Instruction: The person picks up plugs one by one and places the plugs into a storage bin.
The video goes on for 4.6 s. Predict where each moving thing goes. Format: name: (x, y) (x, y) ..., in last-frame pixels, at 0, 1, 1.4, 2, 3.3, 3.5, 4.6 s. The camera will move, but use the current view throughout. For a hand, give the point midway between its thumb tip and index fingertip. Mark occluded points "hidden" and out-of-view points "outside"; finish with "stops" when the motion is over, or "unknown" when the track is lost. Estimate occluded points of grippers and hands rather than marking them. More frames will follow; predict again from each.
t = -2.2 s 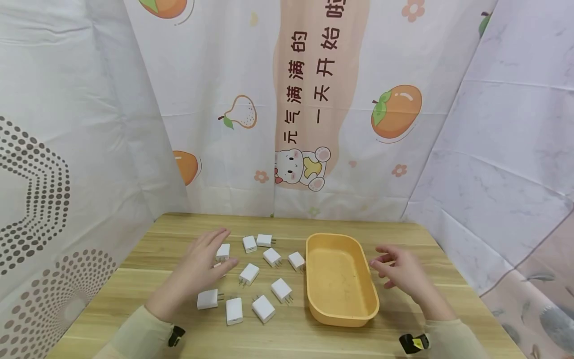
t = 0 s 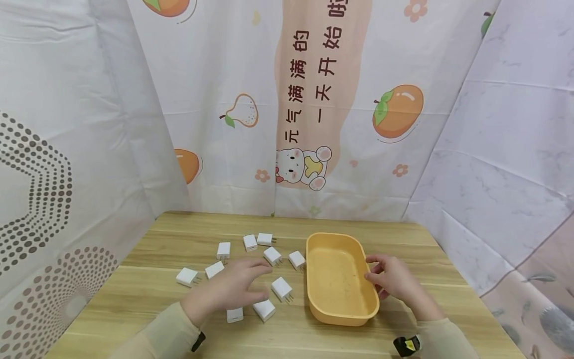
white charger plug: (265, 309) (266, 308) (266, 308) (266, 308) (260, 283) (258, 281) (272, 280)
left hand: (274, 284) (268, 308) (269, 312) (271, 311) (266, 286) (263, 285) (280, 284)

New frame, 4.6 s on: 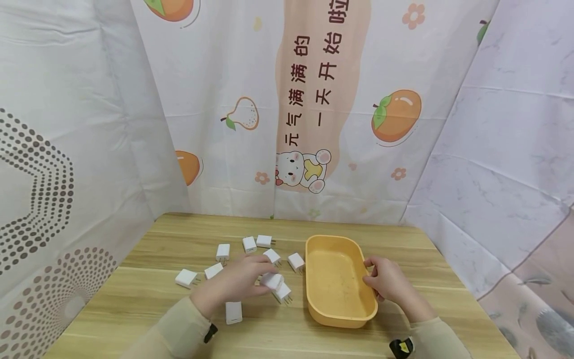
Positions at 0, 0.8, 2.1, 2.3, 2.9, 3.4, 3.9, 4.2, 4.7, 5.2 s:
white charger plug: (272, 281) (305, 279) (324, 284) (325, 286) (329, 295) (327, 294) stops
left hand: (280, 285) (313, 284) (332, 290) (333, 292) (338, 303) (336, 301) (333, 296) (326, 293) (305, 286) (288, 280)
right hand: (370, 275) (370, 275) (370, 275) (370, 275) (371, 275) (370, 275) (371, 275) (371, 283) stops

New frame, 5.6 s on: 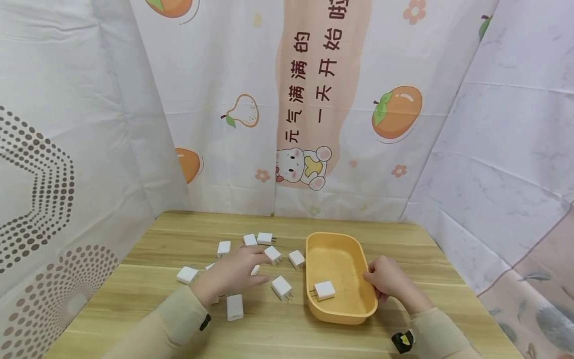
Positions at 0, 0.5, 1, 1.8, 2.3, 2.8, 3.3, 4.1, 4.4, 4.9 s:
white charger plug: (255, 270) (255, 270) (255, 270) (253, 271) (253, 270) (253, 270) (254, 269) (255, 269) (257, 266) (256, 251)
left hand: (275, 274) (261, 266) (260, 263) (258, 275) (257, 275) (258, 275) (258, 275) (256, 274) (259, 271) (259, 253)

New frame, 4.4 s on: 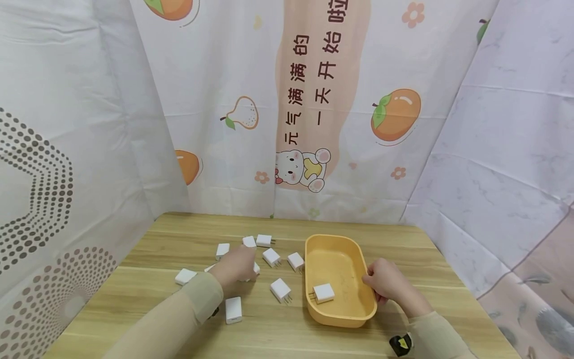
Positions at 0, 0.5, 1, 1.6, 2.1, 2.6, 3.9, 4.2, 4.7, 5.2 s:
white charger plug: (256, 268) (255, 253) (258, 243) (255, 235) (256, 236) (277, 243) (324, 267) (327, 269) (330, 278) (330, 289)
left hand: (258, 273) (258, 255) (264, 244) (262, 236) (264, 237) (285, 246) (333, 270) (336, 274) (338, 284) (337, 297)

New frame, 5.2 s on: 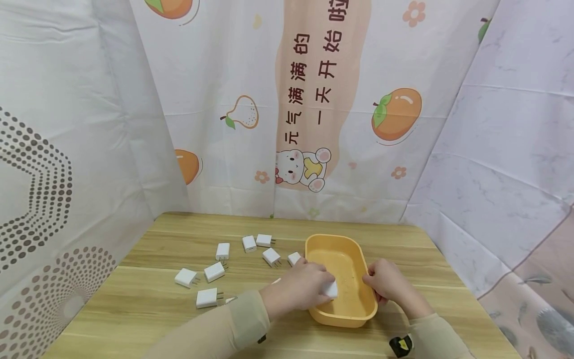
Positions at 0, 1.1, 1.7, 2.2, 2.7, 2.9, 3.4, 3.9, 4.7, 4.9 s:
white charger plug: (330, 289) (332, 304) stops
left hand: (337, 297) (336, 302) (328, 288) (306, 272) (281, 260) (272, 259) (249, 259) (231, 260) (202, 273) (198, 276)

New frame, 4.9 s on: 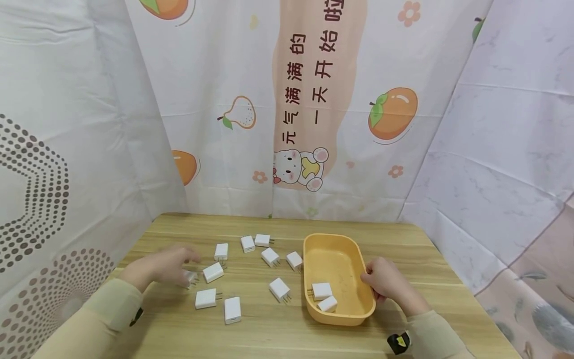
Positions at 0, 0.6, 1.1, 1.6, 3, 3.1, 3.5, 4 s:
white charger plug: (187, 279) (188, 279) (188, 278) (190, 278) (191, 272) (191, 270) (195, 260) (211, 255)
left hand: (197, 277) (192, 284) (190, 283) (191, 282) (197, 275) (197, 273) (202, 262) (219, 256)

